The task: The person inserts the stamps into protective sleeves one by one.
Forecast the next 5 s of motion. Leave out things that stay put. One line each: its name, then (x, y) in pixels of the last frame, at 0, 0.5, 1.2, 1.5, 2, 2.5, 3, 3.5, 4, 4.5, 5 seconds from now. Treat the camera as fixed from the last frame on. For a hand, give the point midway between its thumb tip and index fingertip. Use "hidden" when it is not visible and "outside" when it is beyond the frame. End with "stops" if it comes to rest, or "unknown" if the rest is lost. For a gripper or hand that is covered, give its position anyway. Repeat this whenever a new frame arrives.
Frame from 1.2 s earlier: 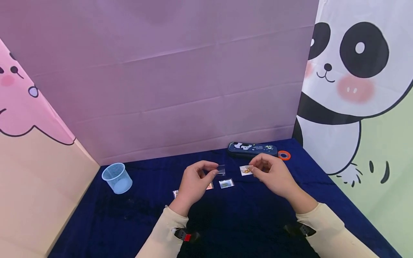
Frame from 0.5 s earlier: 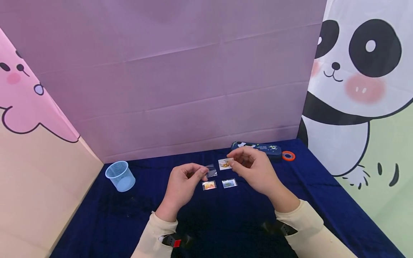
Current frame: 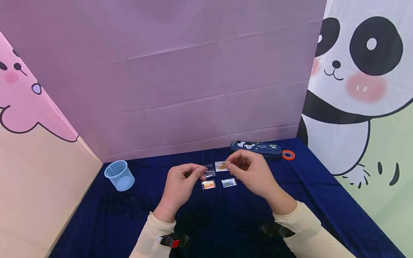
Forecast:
white stamp with orange picture: (222, 166) (220, 168) (219, 170) (219, 171) (219, 171) (218, 172) (217, 172) (215, 175) (215, 176) stops
clear plastic stamp sleeve: (208, 171) (207, 171) (209, 173) (209, 173) (210, 173) (212, 173) (211, 173) (213, 174) (215, 175) (216, 175) (218, 175)
right hand: (233, 163) (232, 164) (230, 167) (230, 168) (230, 168) (230, 168) (231, 167) (229, 171) stops

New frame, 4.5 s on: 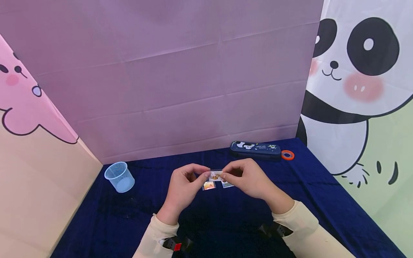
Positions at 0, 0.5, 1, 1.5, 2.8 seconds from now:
white stamp with orange picture: (216, 176) (218, 176) (220, 176) (226, 174) (245, 178)
clear plastic stamp sleeve: (216, 176) (217, 175) (219, 175) (225, 174) (244, 178)
left hand: (217, 170) (218, 171) (221, 171) (227, 170) (247, 173)
right hand: (228, 174) (229, 173) (233, 169) (245, 158) (269, 157)

